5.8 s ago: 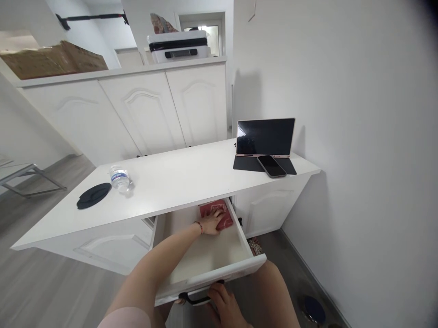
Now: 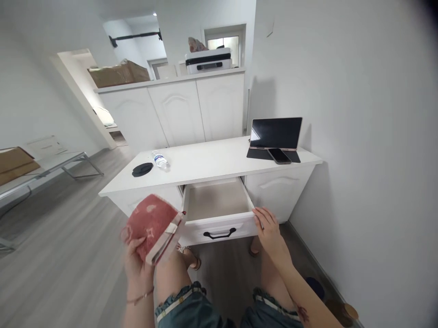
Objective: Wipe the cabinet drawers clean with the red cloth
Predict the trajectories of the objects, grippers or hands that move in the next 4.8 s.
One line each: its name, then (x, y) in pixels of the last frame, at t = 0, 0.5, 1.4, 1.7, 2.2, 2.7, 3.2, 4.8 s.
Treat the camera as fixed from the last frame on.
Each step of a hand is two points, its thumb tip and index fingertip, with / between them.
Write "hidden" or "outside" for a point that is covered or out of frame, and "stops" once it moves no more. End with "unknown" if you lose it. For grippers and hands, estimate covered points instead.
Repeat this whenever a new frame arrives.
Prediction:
red patterned cloth: (154, 228) (181, 225) (220, 221) (235, 220) (249, 229) (225, 237) (196, 240) (255, 239)
right hand: (255, 219)/(251, 210) (256, 218)/(252, 211) (262, 215)/(257, 206) (266, 211)/(259, 204) (269, 208)/(259, 204) (268, 209)/(258, 207) (265, 213)/(256, 209) (265, 213)/(256, 210)

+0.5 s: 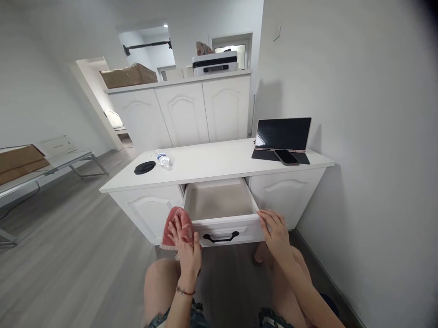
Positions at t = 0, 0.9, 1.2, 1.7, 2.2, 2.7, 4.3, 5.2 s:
red patterned cloth: (180, 224) (222, 223) (238, 222) (254, 233) (228, 240) (196, 242) (260, 244) (234, 230)
right hand: (262, 220)/(257, 212) (268, 217)/(263, 208) (273, 212)/(265, 205) (276, 210)/(265, 206) (275, 211)/(264, 209) (271, 215)/(262, 211) stops

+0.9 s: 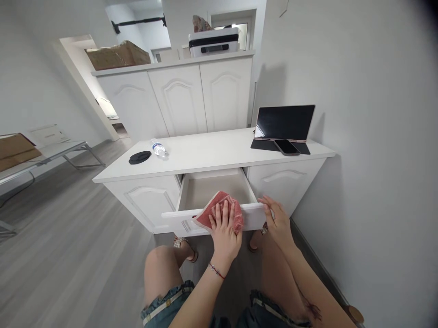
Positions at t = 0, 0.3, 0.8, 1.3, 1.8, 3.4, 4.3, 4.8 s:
red patterned cloth: (219, 212) (235, 212) (250, 222) (224, 229) (192, 231) (256, 233) (231, 219) (202, 221)
left hand: (236, 224)/(233, 204) (250, 226)/(250, 204) (261, 235)/(268, 219) (233, 244)/(240, 226) (199, 244)/(204, 225) (251, 222)/(259, 218) (213, 217)/(226, 205) (188, 222)/(200, 208)
right hand: (266, 207)/(260, 197) (271, 202)/(263, 195) (274, 200)/(263, 195) (272, 201)/(261, 199) (269, 204)/(259, 201) stops

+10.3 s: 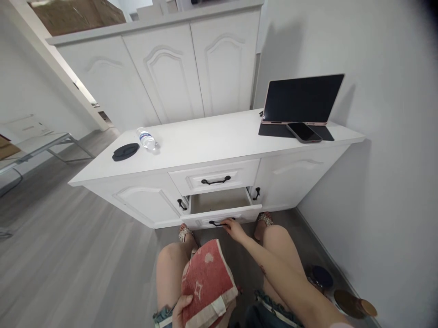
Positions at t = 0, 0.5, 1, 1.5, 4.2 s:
red patterned cloth: hidden (205, 279) (198, 229) (208, 216) (219, 202)
white drawer with black handle: (220, 210) (222, 222) (223, 225) (223, 224) (226, 230)
right hand: (224, 226)/(219, 225) (228, 244)/(221, 243) (228, 252)/(222, 250) (230, 252)/(221, 250) (226, 255)/(221, 258)

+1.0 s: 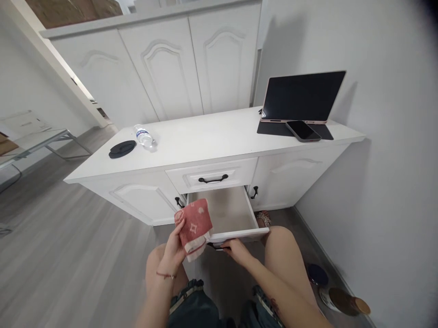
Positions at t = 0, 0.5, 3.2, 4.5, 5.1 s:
red patterned cloth: (194, 228) (205, 214) (217, 200) (207, 213) (222, 222)
left hand: (187, 221)/(191, 216) (211, 217)/(210, 209) (227, 203)/(223, 193) (211, 226)/(214, 216) (221, 236)/(231, 230)

